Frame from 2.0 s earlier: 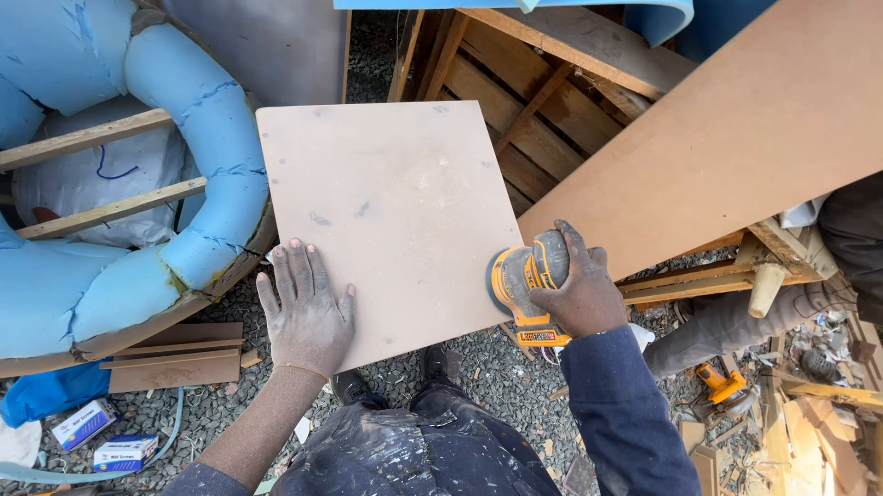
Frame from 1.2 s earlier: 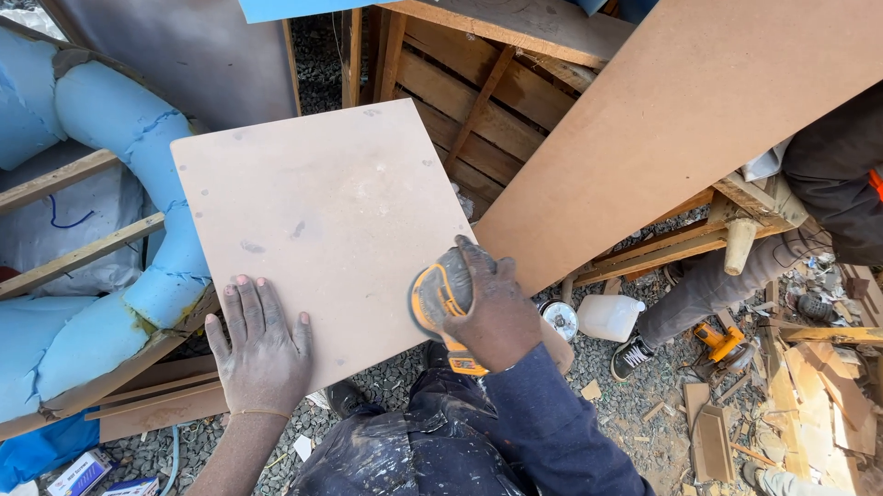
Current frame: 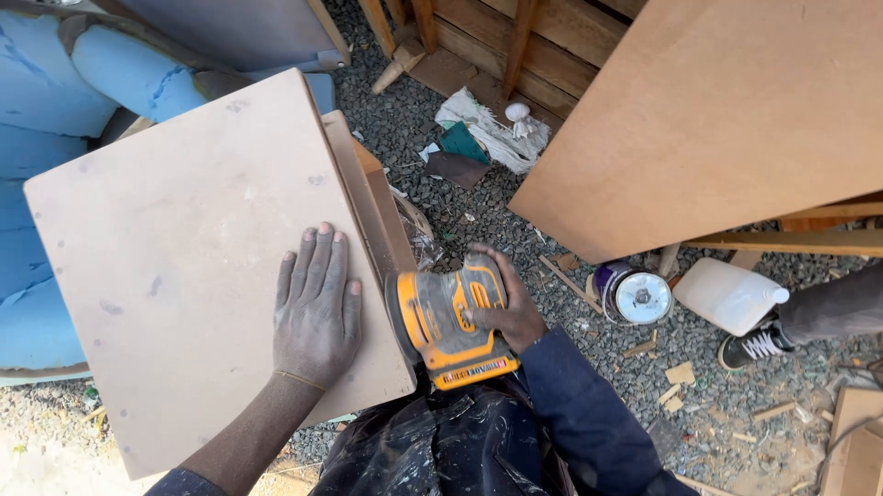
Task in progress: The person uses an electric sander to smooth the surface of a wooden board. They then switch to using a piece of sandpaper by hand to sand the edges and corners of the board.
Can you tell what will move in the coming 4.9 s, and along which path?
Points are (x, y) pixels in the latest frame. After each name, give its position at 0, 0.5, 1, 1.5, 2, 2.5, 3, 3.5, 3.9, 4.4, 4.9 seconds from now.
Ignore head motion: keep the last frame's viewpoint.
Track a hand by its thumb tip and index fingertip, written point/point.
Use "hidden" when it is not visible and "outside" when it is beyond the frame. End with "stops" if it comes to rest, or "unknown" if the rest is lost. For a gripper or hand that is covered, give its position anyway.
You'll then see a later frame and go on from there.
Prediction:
orange and grey cordless orbital sander: (448, 320) (438, 287) (457, 342) (445, 384) (428, 478) (426, 454) (429, 428) outside (434, 463) (421, 495) (424, 488)
small wooden cabinet with square board top: (214, 269) (197, 294) (202, 312) (208, 350) (213, 375) (227, 390) (235, 385) (237, 384) (241, 384) stops
left hand: (356, 282)/(342, 236) (352, 280)/(341, 233) (355, 307)/(345, 260) (355, 376)/(350, 326) (353, 413)/(341, 361) (348, 411)/(324, 361) (339, 406)/(305, 361) stops
right hand: (461, 320)/(472, 249) (450, 283)/(460, 209) (466, 336)/(484, 264) (444, 390)/(486, 314) (439, 486)/(480, 417) (444, 474)/(481, 395) (445, 448)/(480, 379) outside/(457, 458) (440, 483)/(478, 415) outside/(465, 438) (437, 494)/(464, 435)

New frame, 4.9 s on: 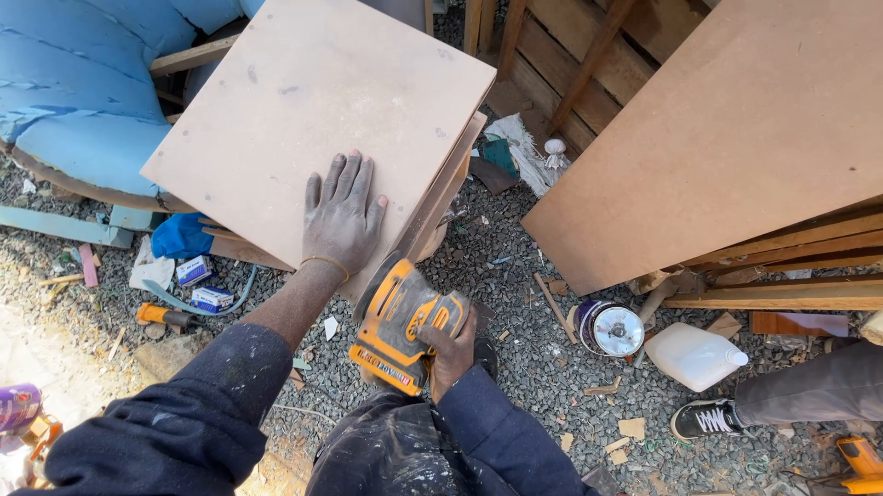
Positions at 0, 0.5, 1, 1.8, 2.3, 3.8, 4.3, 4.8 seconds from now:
orange and grey cordless orbital sander: (406, 325) (441, 263) (401, 330) (426, 295) (430, 281) (487, 180) (452, 246) (456, 238)
small wooden cabinet with square board top: (324, 135) (325, 134) (325, 136) (320, 129) (315, 119) (336, 100) stops
left hand: (382, 195)/(368, 161) (387, 198)/(371, 161) (385, 194)/(368, 161) (389, 203)/(384, 167) (410, 156)/(414, 123) (449, 116)/(441, 78) stops
right hand: (418, 326)/(453, 299) (453, 264)/(490, 242) (416, 325)/(440, 307) (440, 297)/(478, 268) (441, 277)/(482, 252) (508, 167)/(531, 162) (472, 233)/(489, 229) (477, 226)/(495, 221)

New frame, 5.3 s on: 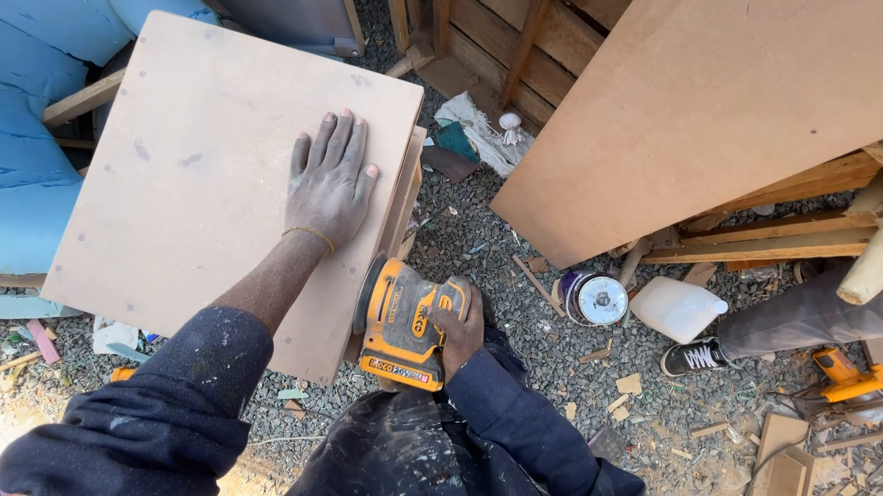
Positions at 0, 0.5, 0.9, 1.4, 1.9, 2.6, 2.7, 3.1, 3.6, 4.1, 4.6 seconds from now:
orange and grey cordless orbital sander: (410, 318) (444, 209) (430, 239) (456, 198) (461, 184) (454, 194) (447, 214) (467, 161) (440, 229) (473, 133) (436, 243)
small wooden cabinet with square board top: (241, 186) (246, 174) (248, 161) (259, 162) (265, 165) (273, 156) (272, 155) (270, 159) (271, 155) (279, 159) (276, 161)
left hand: (375, 161)/(362, 124) (377, 162)/(370, 123) (385, 68)/(385, 56) (418, 83)/(401, 88) (423, 84)/(402, 90) (428, 58)/(424, 90) (427, 53)/(425, 90) (428, 60)/(421, 93) (434, 63)/(414, 95) (435, 65)/(414, 95) (429, 72)/(413, 95)
right hand: (427, 306)/(450, 286) (462, 197)/(486, 172) (444, 223)/(469, 204) (475, 187)/(499, 168) (478, 172)/(502, 152) (472, 182)/(504, 162) (461, 204)/(490, 184) (489, 151)/(510, 135) (462, 211)/(478, 204) (498, 119)/(519, 107) (450, 229)/(474, 218)

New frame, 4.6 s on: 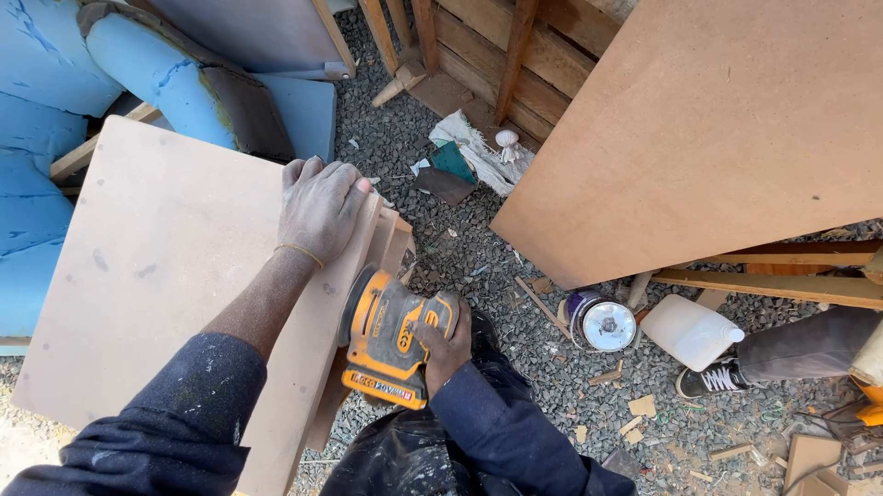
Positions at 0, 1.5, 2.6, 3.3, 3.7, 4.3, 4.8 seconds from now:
orange and grey cordless orbital sander: (396, 333) (394, 335) (415, 267) (401, 319) (406, 242) (215, 343) outside
small wooden cabinet with square board top: (203, 300) (197, 297) (204, 297) (205, 300) (204, 307) (234, 286) (234, 286)
left hand: (365, 178)/(354, 196) (367, 175)/(356, 203) (366, 179)/(358, 200) (334, 269)/(328, 222) (239, 392)/(185, 363) outside/(218, 447) outside/(196, 452)
right hand: (408, 321)/(438, 299) (405, 325)/(448, 284) (434, 256)/(475, 228) (420, 309)/(448, 278) (423, 234)/(454, 185) (208, 367)/(146, 258) outside/(51, 474)

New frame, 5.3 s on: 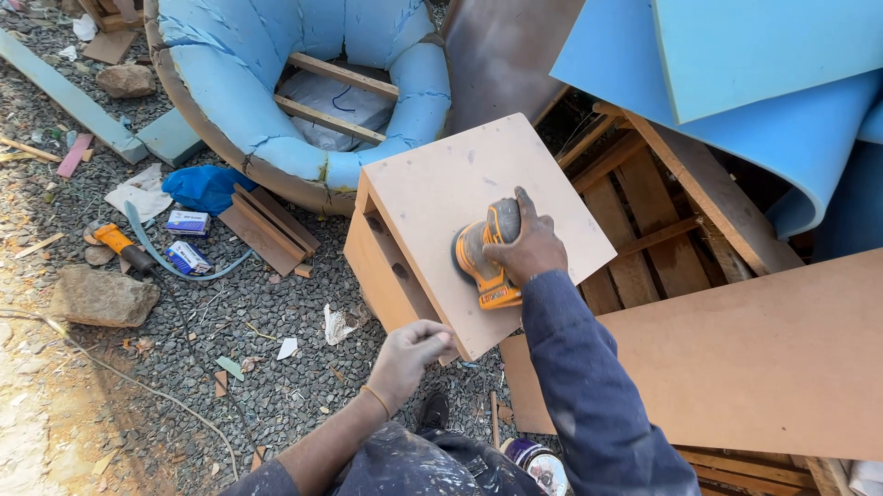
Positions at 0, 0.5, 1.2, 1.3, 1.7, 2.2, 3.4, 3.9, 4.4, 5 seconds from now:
orange and grey cordless orbital sander: (491, 252) (490, 205) (472, 209) (468, 223) (473, 211) (455, 218) (366, 253) stops
left hand: (449, 335)/(455, 330) (540, 349)/(540, 353) (525, 331)/(523, 334) (531, 346)/(527, 347) (480, 284)/(480, 289) (408, 190)/(415, 176) (348, 223)/(362, 230) (336, 244)/(374, 249) (356, 246)/(335, 267) (367, 238)/(346, 255)
right hand: (487, 253)/(519, 193) (489, 203)/(512, 152) (465, 209)/(478, 156) (468, 230)/(482, 165) (478, 219)/(501, 166) (452, 229)/(490, 176) (350, 236)/(405, 284) (361, 218)/(401, 270) (363, 213)/(405, 266) (386, 231)/(406, 273)

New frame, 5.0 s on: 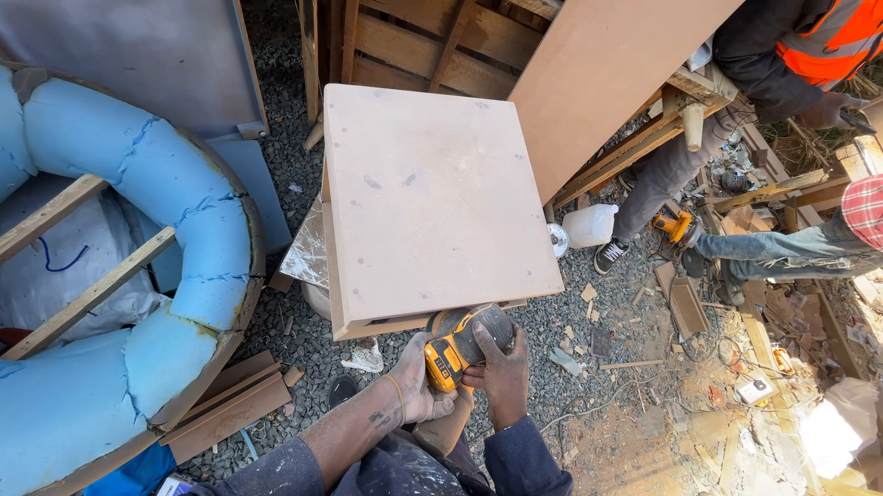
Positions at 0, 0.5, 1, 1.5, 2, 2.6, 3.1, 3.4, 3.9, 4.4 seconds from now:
orange and grey cordless orbital sander: (465, 344) (455, 344) (454, 343) (461, 346) (464, 351) (479, 359) (496, 347) (535, 333) (511, 340) (418, 357)
left hand: (437, 337)/(456, 367) (416, 322)/(443, 355) (413, 319)/(439, 355) (424, 332)/(447, 365) (428, 345)/(452, 374) (449, 350)/(477, 384) (462, 340)/(486, 370) (503, 327)/(524, 356) (474, 333)/(498, 361) (375, 363)/(409, 380)
right hand: (479, 328)/(503, 319) (479, 331)/(498, 332) (478, 330)/(498, 329) (483, 331)/(502, 327) (483, 340)/(506, 329) (505, 346)/(525, 335) (519, 338)/(535, 330) (561, 323)/(575, 318) (534, 328)/(548, 321) (436, 350)/(459, 333)

